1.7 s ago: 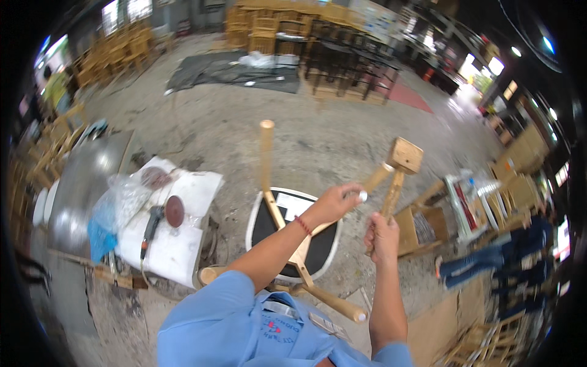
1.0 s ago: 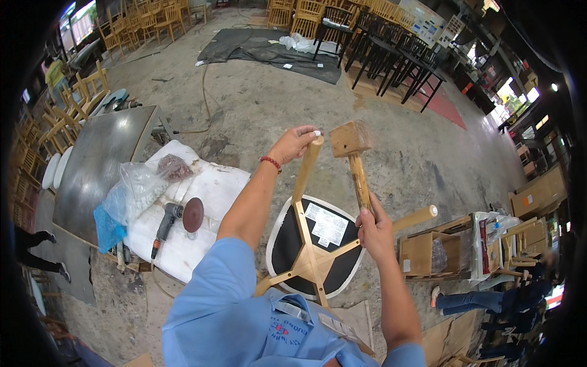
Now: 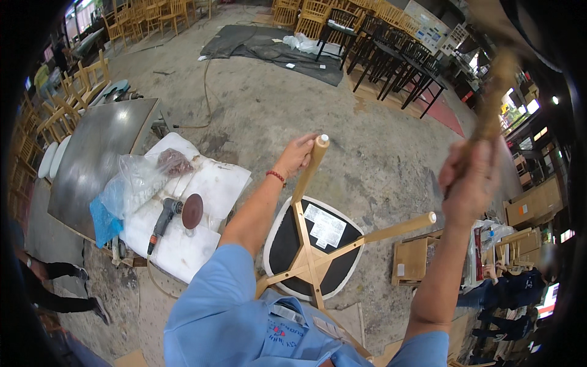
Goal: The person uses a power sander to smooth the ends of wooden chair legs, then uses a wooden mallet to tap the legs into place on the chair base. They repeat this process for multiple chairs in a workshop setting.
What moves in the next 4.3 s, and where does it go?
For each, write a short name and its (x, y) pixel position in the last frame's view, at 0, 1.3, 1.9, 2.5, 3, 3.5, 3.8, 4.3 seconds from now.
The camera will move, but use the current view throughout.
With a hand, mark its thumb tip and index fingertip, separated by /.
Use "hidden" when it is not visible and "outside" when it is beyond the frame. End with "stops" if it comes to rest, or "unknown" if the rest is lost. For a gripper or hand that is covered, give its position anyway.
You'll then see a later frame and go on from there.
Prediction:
wooden mallet: (495, 78) (417, 291) (342, 304) (320, 355) outside (272, 364) (255, 351) (248, 348)
small white chair foot glide: hidden hidden hidden (233, 359) (240, 315) (240, 310) (243, 310) hidden
left hand: (313, 142)/(319, 139) (322, 230)/(324, 227) (311, 341)/(311, 336) (253, 362)/(266, 355) (247, 306)/(262, 301) (248, 301)/(262, 299) (250, 302)/(263, 297) (249, 307)/(264, 296)
right hand: (467, 143)/(468, 118) (365, 324)/(370, 323) (309, 341)/(317, 330) (273, 356)/(279, 353) outside outside outside outside

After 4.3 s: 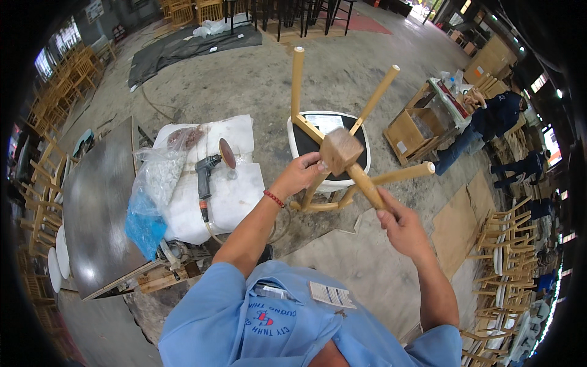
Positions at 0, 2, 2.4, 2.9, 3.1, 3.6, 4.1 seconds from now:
wooden mallet: (354, 170) (192, 180) stops
wooden chair with white seat: (327, 149) (327, 149) (327, 149) (327, 149) (351, 157) (389, 175) (456, 268)
small white chair foot glide: (299, 49) (299, 49) (299, 49) (299, 49) (328, 49) (474, 166) (515, 237)
small white chair foot glide: hidden (323, 164) (323, 164) (323, 164) (394, 155) (483, 161) (525, 265)
left hand: (325, 165)/(327, 156) (189, 232)/(188, 227) (286, 196)/(282, 181) (321, 176)/(319, 165) (364, 177)/(364, 167) (444, 174)/(446, 167) (501, 256)/(503, 252)
right hand: (382, 210)/(384, 185) (284, 239)/(282, 238) (392, 295)/(389, 295) (324, 342)/(323, 342) (352, 321)/(350, 322) (446, 250)/(444, 253) (486, 297)/(484, 297)

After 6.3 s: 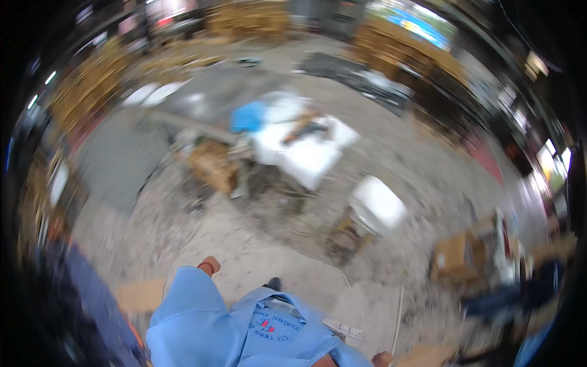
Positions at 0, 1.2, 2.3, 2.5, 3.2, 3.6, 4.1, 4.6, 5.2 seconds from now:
wooden chair with white seat: (141, 94) (141, 94) (141, 94) (141, 94) (141, 91) (144, 98) (128, 92) (119, 99) (113, 77)
left hand: (218, 270)/(216, 269) (141, 247)/(143, 250) (103, 154)/(104, 159) (103, 144)/(103, 147) (108, 109)/(107, 113) (106, 112)/(106, 116) (118, 84)/(123, 88) (109, 87)/(116, 84) (107, 44)/(108, 39)
right hand: (377, 348)/(375, 348) (152, 146)/(152, 147) (133, 109)/(135, 111) (145, 123)/(147, 124) (150, 68)/(156, 64) (160, 70)/(164, 69) (136, 74)/(139, 71) (124, 86)/(127, 82) (128, 68)/(134, 63)

